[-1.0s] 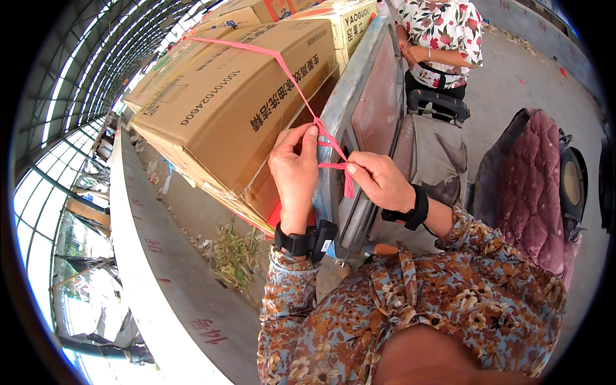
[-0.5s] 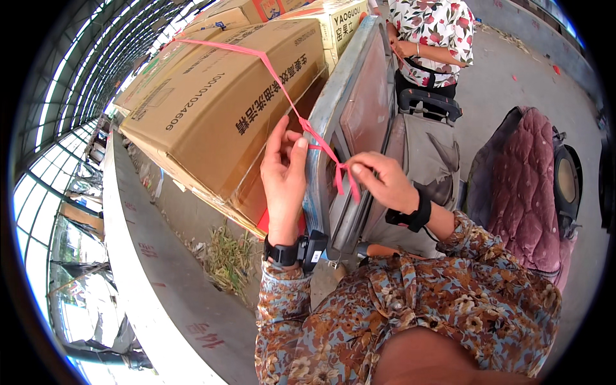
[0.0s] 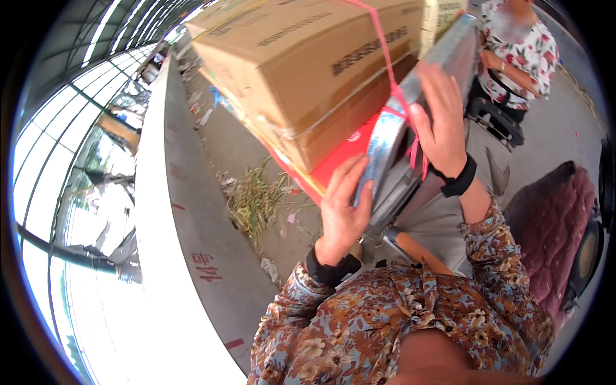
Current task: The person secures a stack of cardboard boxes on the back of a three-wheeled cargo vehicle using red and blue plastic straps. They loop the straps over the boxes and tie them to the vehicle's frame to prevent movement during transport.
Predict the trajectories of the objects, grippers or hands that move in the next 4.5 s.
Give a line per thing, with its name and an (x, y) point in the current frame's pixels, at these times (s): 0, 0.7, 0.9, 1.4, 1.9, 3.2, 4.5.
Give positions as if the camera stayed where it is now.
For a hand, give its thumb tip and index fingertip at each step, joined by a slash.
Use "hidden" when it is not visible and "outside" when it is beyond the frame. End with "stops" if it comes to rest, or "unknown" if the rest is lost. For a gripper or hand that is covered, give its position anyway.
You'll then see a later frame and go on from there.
red plastic strap: (397, 92) (405, 65) (404, 66) (384, 85) (384, 85) (384, 85) hidden
left hand: (365, 181)/(364, 158) (281, 186)/(280, 172) (277, 186)/(278, 172) (291, 195)/(290, 182) (303, 215)/(296, 198) (296, 207)/(292, 191) (417, 121)/(389, 93)
right hand: (423, 107)/(430, 73) (419, 74)/(422, 68) (423, 69)/(424, 65) (428, 105)/(424, 82) (444, 118)/(448, 94) (321, 65)/(315, 27) (517, 261)/(522, 252)

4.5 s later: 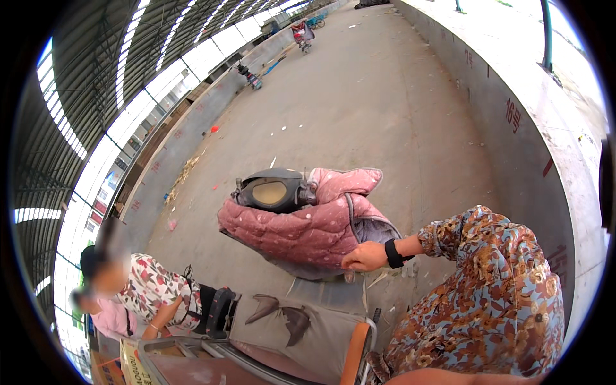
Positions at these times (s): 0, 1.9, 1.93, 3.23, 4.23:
left hand: outside (272, 378)/outside (272, 378)/outside (299, 353)/(274, 357) (401, 232)/(383, 225)
right hand: (354, 268)/(344, 267) (369, 293)/(358, 293) (369, 293)/(359, 293) (438, 287)/(429, 287) (473, 217)/(466, 219)

